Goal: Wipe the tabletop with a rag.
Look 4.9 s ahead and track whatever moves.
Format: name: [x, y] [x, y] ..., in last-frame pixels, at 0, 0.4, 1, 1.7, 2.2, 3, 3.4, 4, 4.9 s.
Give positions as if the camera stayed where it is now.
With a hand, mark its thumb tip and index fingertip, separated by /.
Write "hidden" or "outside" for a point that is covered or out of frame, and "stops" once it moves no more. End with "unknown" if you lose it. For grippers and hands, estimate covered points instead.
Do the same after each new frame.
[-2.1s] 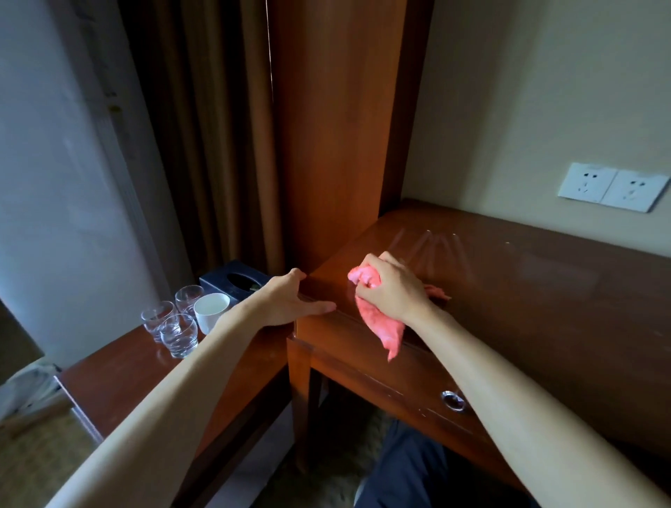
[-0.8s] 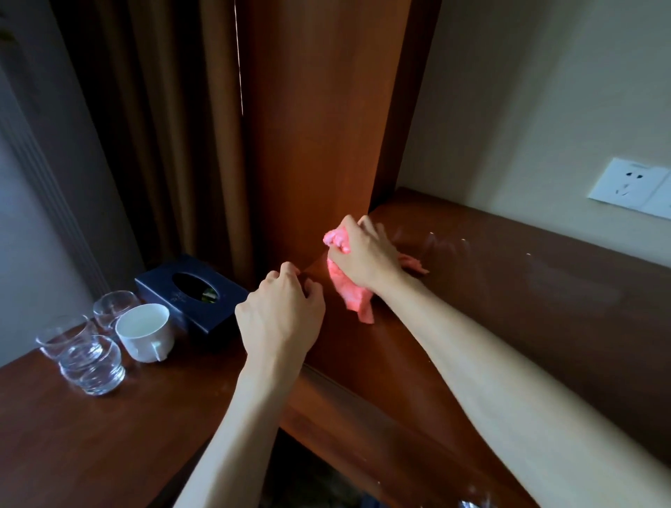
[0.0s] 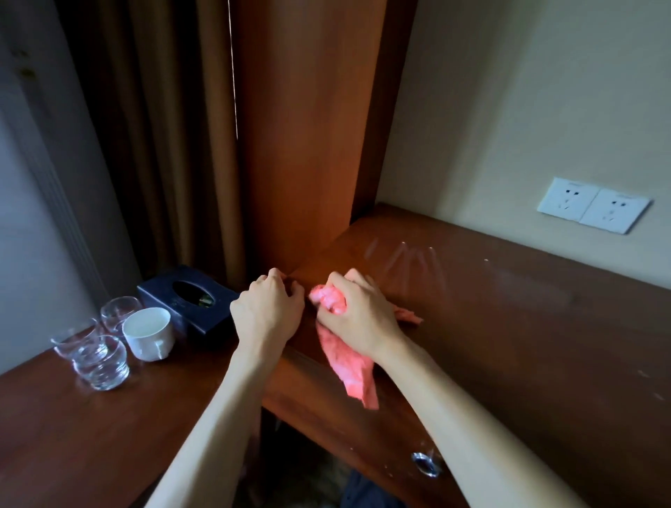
pink rag: [345, 348] [380, 389] [398, 386] [376, 337] [355, 252] [340, 268] [347, 259] [375, 317] [384, 236]
left hand: [297, 282]/[283, 279] [297, 285]/[281, 287] [338, 327]/[315, 297] [336, 262]/[322, 251] [338, 262]/[329, 248] [339, 264]/[318, 254] [338, 262]/[316, 249] [339, 262]/[316, 259] [360, 241]/[352, 229]
right hand: [321, 310]/[332, 300] [356, 330]/[366, 324] [373, 331]/[383, 321] [349, 293]/[350, 284] [349, 228]/[358, 214] [317, 242]/[324, 231] [336, 231]/[343, 220] [353, 280]/[349, 266] [370, 214]/[367, 211]

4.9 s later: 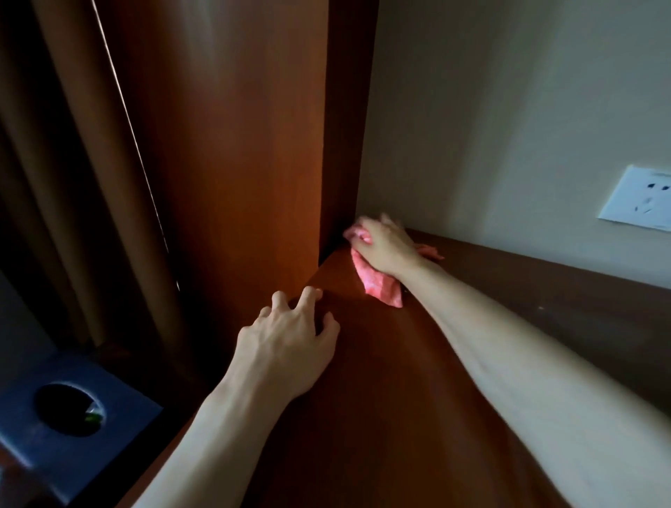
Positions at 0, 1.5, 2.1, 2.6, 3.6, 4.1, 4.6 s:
pink rag: [373, 272] [370, 276] [384, 276] [374, 265] [411, 299] [411, 291] [420, 305]
right hand: [349, 240]/[344, 235] [347, 247]/[342, 240] [361, 247]/[352, 243] [357, 236]/[353, 229] [386, 262]/[384, 257] [389, 257]/[389, 252] [392, 269]/[389, 263]

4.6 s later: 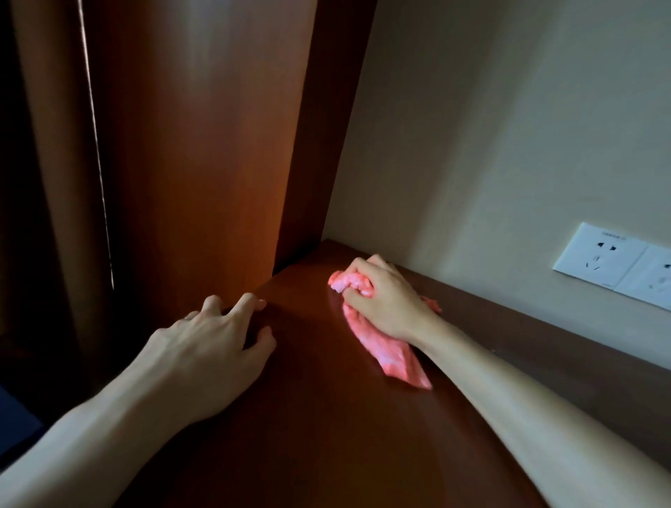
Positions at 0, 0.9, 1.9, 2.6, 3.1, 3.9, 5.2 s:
pink rag: [372, 333] [380, 353] [375, 304] [358, 382] outside hidden outside
left hand: [277, 319]/[268, 286] [276, 321]/[265, 292] [275, 322]/[266, 291] [276, 326]/[261, 294] outside/[247, 458] outside/[244, 476] outside/[242, 478]
right hand: [348, 291]/[345, 284] [352, 304]/[351, 299] [364, 275]/[359, 272] [342, 324]/[345, 307] outside outside outside

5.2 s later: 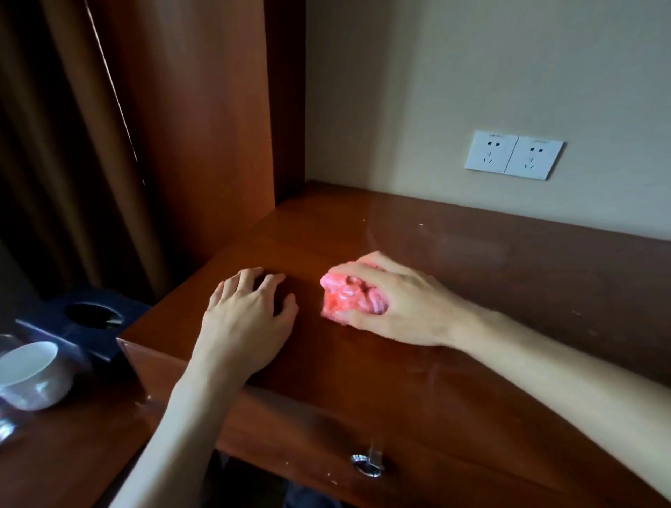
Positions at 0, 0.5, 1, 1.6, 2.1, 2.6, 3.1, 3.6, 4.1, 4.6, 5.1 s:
pink rag: [351, 294] [393, 276] [386, 265] [393, 306] [385, 334] [395, 323] [359, 356] [368, 268] [358, 226] [352, 204] [379, 260]
left hand: [294, 294]/[282, 270] [294, 292]/[282, 268] [294, 293]/[282, 270] [294, 293]/[280, 271] [294, 293]/[281, 271] [294, 295]/[281, 271] [294, 294]/[283, 270] [299, 283]/[281, 274] [337, 247]/[318, 231] stops
right hand: [342, 311]/[334, 268] [368, 243]/[393, 251] [363, 261]/[361, 255] [372, 305]/[364, 304] [369, 344]/[367, 342] [376, 328]/[380, 329] [348, 365]/[348, 360] [347, 260]/[356, 261] [346, 219]/[351, 215] [344, 197]/[349, 195] [364, 262]/[359, 256]

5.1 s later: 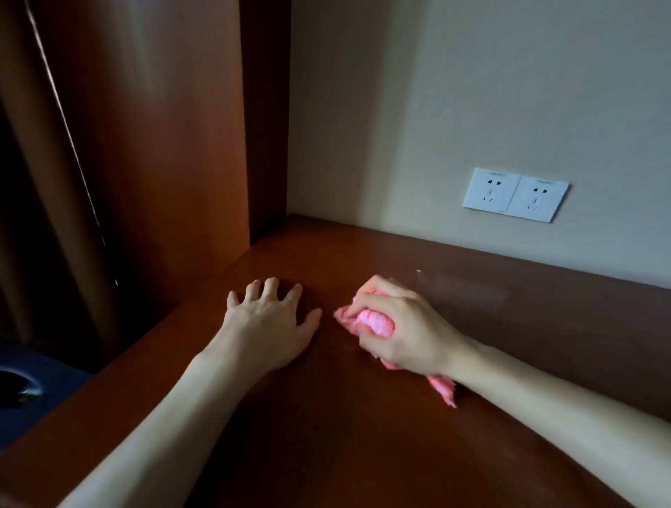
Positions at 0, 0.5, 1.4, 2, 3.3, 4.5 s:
pink rag: [375, 327] [356, 233] [401, 257] [403, 285] [410, 371] [426, 413]
left hand: [322, 309]/[301, 281] [323, 302]/[303, 271] [323, 309]/[304, 276] [323, 310]/[304, 277] [371, 322]/[358, 283] [374, 369]/[360, 331]
right hand: [357, 330]/[350, 321] [346, 227]/[351, 227] [387, 250]/[391, 253] [387, 282]/[390, 282] [393, 376]/[385, 366] [400, 409]/[401, 397]

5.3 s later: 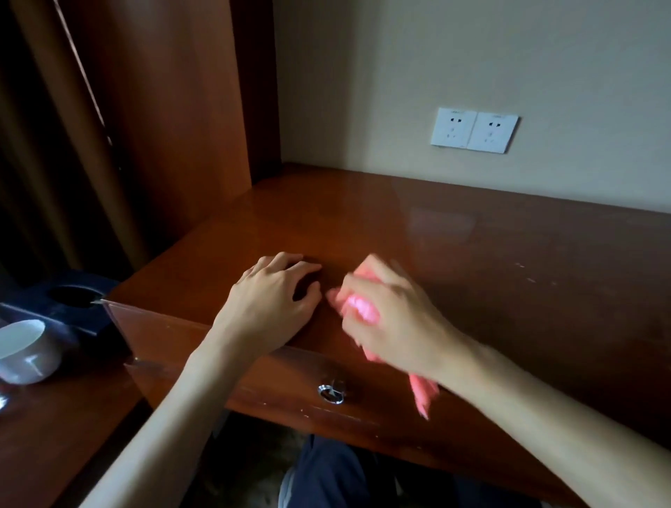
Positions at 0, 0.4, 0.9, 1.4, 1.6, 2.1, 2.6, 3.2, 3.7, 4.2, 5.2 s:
pink rag: [365, 315] [428, 299] [425, 289] [409, 252] [395, 210] [381, 183] [407, 246] [396, 184] [347, 180] [383, 193] [407, 182]
left hand: [319, 280]/[321, 258] [369, 294]/[369, 267] [369, 297]/[367, 271] [384, 241]/[371, 233] [375, 225]/[365, 210] [379, 220]/[369, 200] [379, 226]/[367, 209] [378, 220]/[372, 199] [381, 213]/[376, 193] [376, 223]/[369, 206] [377, 214]/[374, 197]
right hand: [345, 310]/[346, 303] [410, 284]/[413, 284] [408, 279]/[409, 276] [393, 247]/[392, 245] [381, 205]/[384, 205] [375, 176]/[378, 175] [393, 242]/[395, 241] [391, 175]/[393, 176] [341, 172]/[343, 172] [377, 182]/[379, 183] [401, 173]/[404, 174]

